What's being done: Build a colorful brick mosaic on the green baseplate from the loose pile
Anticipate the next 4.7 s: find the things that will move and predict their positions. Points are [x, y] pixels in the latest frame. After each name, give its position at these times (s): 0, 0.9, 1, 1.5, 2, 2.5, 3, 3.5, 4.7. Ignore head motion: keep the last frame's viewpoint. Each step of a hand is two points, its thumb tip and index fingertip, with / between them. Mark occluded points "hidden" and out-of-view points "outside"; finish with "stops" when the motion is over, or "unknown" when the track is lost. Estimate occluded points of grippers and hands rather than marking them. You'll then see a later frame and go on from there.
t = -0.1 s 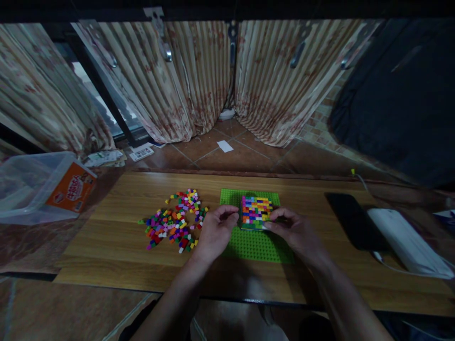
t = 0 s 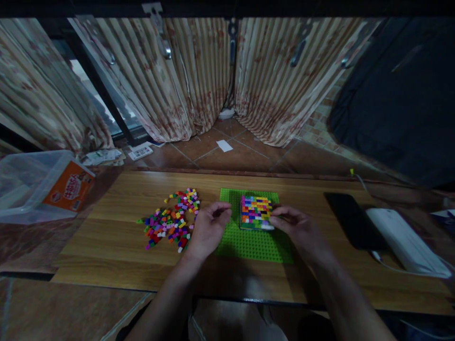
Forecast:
orange brick: hidden hidden hidden hidden [225, 212] [247, 222] [277, 217] [270, 223] hidden
left hand: [231, 211]/[233, 209] [204, 219]/[208, 210] [203, 219]/[207, 212] [200, 219]/[205, 213] [227, 217]/[227, 211] [245, 225]/[249, 218] [234, 212]/[238, 209] stops
right hand: [271, 217]/[275, 217] [276, 209]/[277, 209] [274, 209]/[277, 210] [273, 209]/[275, 211] [263, 217]/[262, 212] [254, 225]/[248, 221] [280, 220]/[272, 216] [274, 226]/[269, 227] [268, 218]/[270, 218]

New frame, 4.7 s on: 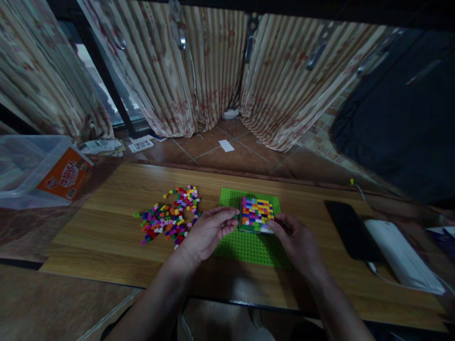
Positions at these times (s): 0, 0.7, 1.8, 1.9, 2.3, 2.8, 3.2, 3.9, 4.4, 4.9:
green brick: [237, 217] hidden hidden hidden hidden hidden hidden hidden [229, 219] [262, 221]
lime green brick: hidden hidden [254, 227] [270, 224] [274, 225] [271, 226] hidden hidden hidden hidden
left hand: [238, 212]/[237, 213] [245, 218]/[243, 225] [253, 225]/[251, 235] [250, 221]/[251, 230] [240, 213]/[239, 221] [243, 217]/[241, 228] [243, 217]/[243, 227] [241, 213]/[241, 224] [221, 194]/[242, 204] [228, 203]/[253, 204]
right hand: [269, 221]/[270, 222] [268, 223]/[262, 217] [260, 233]/[257, 228] [272, 226]/[272, 222] [277, 227]/[276, 225] [271, 229]/[272, 228] [278, 222]/[279, 226] [270, 222]/[275, 230] [270, 221]/[268, 223] [242, 227]/[237, 224]

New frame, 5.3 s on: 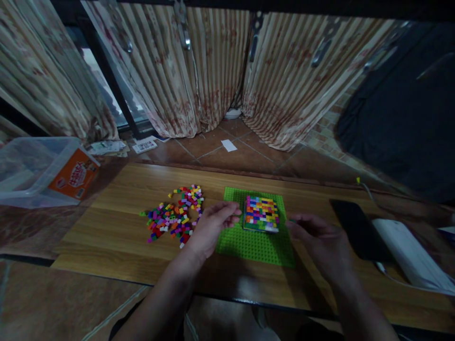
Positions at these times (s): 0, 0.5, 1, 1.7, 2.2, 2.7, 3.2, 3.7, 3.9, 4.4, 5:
green brick: [291, 221] [276, 229] [274, 229] hidden hidden hidden hidden hidden hidden hidden hidden
white brick: hidden hidden hidden hidden hidden hidden hidden [204, 221] [204, 222] [239, 216] [260, 223]
left hand: [238, 206]/[241, 208] [249, 217]/[249, 219] [249, 219]/[249, 222] [249, 220]/[249, 222] [248, 220]/[249, 223] [249, 221]/[249, 222] [238, 215]/[239, 214] [204, 223]/[209, 223] [203, 223]/[210, 227] [240, 220]/[241, 218] [260, 222]/[257, 220]
right hand: [286, 222]/[289, 220] [275, 231]/[280, 234] [273, 231]/[281, 228] [280, 225]/[281, 227] [276, 225]/[279, 227] [277, 226]/[279, 225] [287, 216]/[284, 224] [288, 212]/[287, 218] [285, 212]/[284, 218] [279, 220]/[277, 218] [261, 229]/[259, 225]

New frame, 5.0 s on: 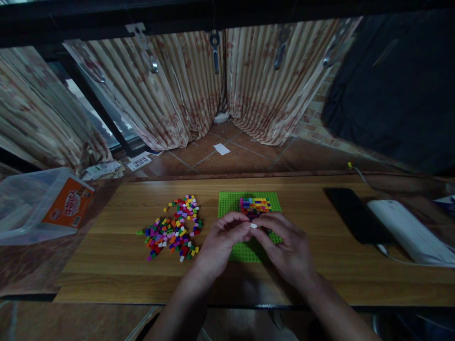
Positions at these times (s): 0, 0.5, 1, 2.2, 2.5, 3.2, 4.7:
white brick: [253, 225] [254, 227] [272, 221] [267, 227] [265, 227] [268, 226] hidden
left hand: [252, 225]/[250, 223] [254, 228]/[252, 228] [241, 220]/[244, 217] [243, 222]/[245, 222] [243, 222]/[245, 223] [245, 224]/[246, 224] [268, 227]/[272, 227]
right hand: [254, 231]/[252, 227] [256, 229]/[252, 232] [277, 226]/[272, 224] [271, 230]/[267, 229] [269, 229]/[267, 229] [273, 228]/[270, 230] [279, 221]/[279, 220]

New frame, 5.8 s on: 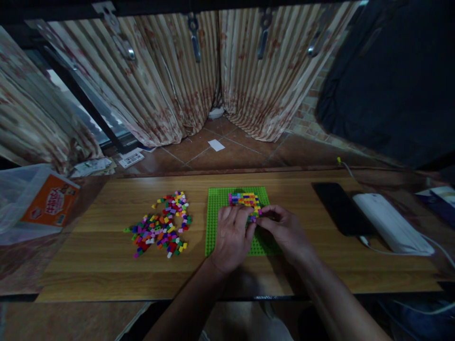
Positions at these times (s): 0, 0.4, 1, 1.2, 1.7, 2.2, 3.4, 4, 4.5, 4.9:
green brick: hidden hidden hidden hidden hidden hidden [235, 220] [263, 207] [249, 220] [250, 221]
left hand: [253, 222]/[255, 213] [254, 222]/[255, 211] [185, 215]/[193, 210] [181, 223]/[186, 222] [187, 224]/[193, 224] [187, 220]/[193, 223] [234, 225]/[235, 212] [231, 221]/[237, 219] [234, 232]/[245, 230] [239, 246]/[255, 225]
right hand: [255, 218]/[260, 213] [257, 215]/[261, 214] [263, 205]/[265, 213] [263, 204]/[265, 210] [260, 206]/[262, 209] [261, 204]/[263, 208] [237, 223]/[234, 225] [266, 211]/[262, 208] [253, 224]/[250, 222] [255, 221]/[253, 223]

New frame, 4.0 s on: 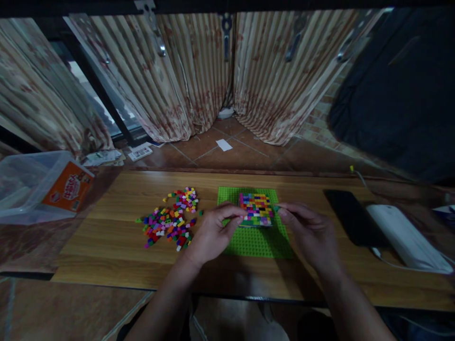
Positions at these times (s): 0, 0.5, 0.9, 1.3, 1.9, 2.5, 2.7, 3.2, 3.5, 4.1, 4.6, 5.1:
green brick: [277, 208] [260, 221] [261, 221] [262, 221] hidden hidden hidden hidden hidden hidden hidden hidden
pale pink brick: [245, 218] hidden hidden hidden hidden [258, 215] [259, 216] hidden hidden hidden hidden hidden
left hand: [243, 220]/[249, 219] [245, 231]/[257, 230] [249, 246]/[267, 226] [252, 246]/[267, 229] [252, 225]/[257, 226] [257, 222]/[262, 222] [257, 221]/[260, 220] [257, 222]/[258, 216] [256, 222]/[259, 216] [220, 212]/[230, 203] [198, 219]/[205, 218] [206, 225]/[208, 228]
right hand: [280, 213]/[276, 209] [264, 225]/[261, 223] [266, 222]/[264, 224] [267, 223]/[264, 228] [272, 214]/[270, 219] [272, 215]/[269, 220] [270, 215]/[269, 216] [262, 217]/[268, 216] [262, 218]/[267, 216] [273, 208]/[273, 214] stops

